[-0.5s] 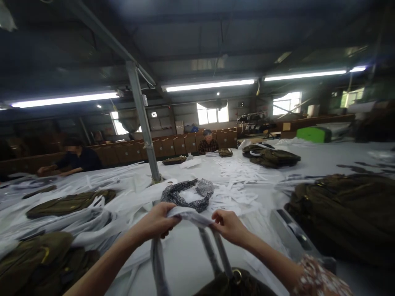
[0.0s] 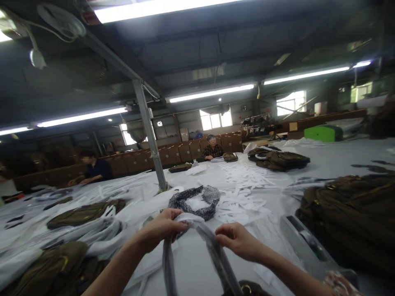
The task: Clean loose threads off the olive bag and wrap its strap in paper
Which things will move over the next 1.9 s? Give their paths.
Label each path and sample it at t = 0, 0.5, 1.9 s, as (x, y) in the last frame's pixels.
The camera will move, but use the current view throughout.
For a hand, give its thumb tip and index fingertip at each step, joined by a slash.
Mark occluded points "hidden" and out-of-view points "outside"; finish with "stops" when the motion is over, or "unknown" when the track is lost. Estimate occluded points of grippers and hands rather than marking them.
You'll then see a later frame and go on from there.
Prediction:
olive bag with paper-wrapped handles: (235, 289) (212, 271) outside
left hand: (187, 228)/(187, 226) (187, 230)/(188, 227) (193, 213)/(200, 229)
right hand: (218, 238)/(216, 243) (212, 234)/(208, 230) (209, 218)/(203, 216)

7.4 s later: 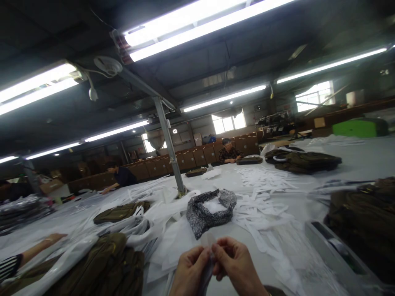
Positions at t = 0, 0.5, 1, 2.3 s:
olive bag with paper-wrapped handles: (213, 292) (264, 293) (271, 294) (239, 288)
white paper tie strip: (207, 243) (207, 242) (213, 244) (208, 227)
left hand: (212, 248)/(214, 264) (206, 240)/(203, 239) (210, 249)/(211, 251) (211, 218)/(205, 223)
right hand: (213, 244)/(213, 251) (210, 239)/(212, 251) (211, 239)/(217, 255) (208, 227)/(206, 229)

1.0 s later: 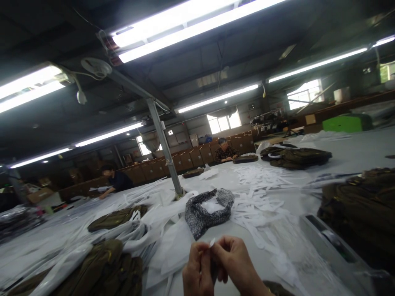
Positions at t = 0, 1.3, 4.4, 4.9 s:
olive bag with paper-wrapped handles: (268, 289) (238, 286) outside outside
white paper tie strip: (211, 244) (206, 227) (195, 231) (195, 231)
left hand: (208, 249)/(209, 251) (208, 218)/(202, 224) unknown
right hand: (209, 240)/(215, 255) (206, 227)/(204, 229) (231, 258)/(239, 271) (236, 255)/(241, 261)

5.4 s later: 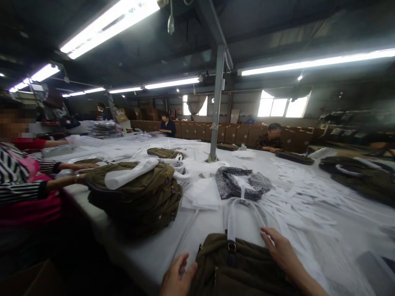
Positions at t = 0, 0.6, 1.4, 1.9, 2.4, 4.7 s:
olive bag with paper-wrapped handles: (241, 270) (242, 279) (241, 280) (239, 278) (241, 284) hidden
left hand: (194, 265)/(190, 257) (208, 248)/(211, 248) (212, 224)/(212, 238) (206, 237)/(199, 246) (202, 233)/(199, 242) unknown
right hand: (263, 234)/(260, 230) (249, 245)/(247, 250) stops

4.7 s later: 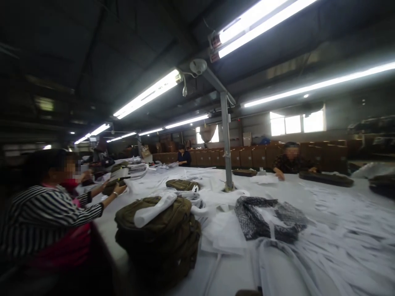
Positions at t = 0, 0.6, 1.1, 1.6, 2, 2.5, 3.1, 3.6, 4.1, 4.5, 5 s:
small white wrapping paper: hidden hidden outside outside (240, 283) (233, 289) (229, 292) outside stops

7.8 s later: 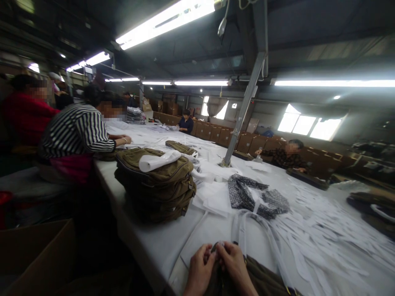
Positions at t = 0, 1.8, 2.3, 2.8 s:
olive bag with paper-wrapped handles: (238, 280) outside outside outside
right hand: (217, 243)/(218, 256) outside outside outside

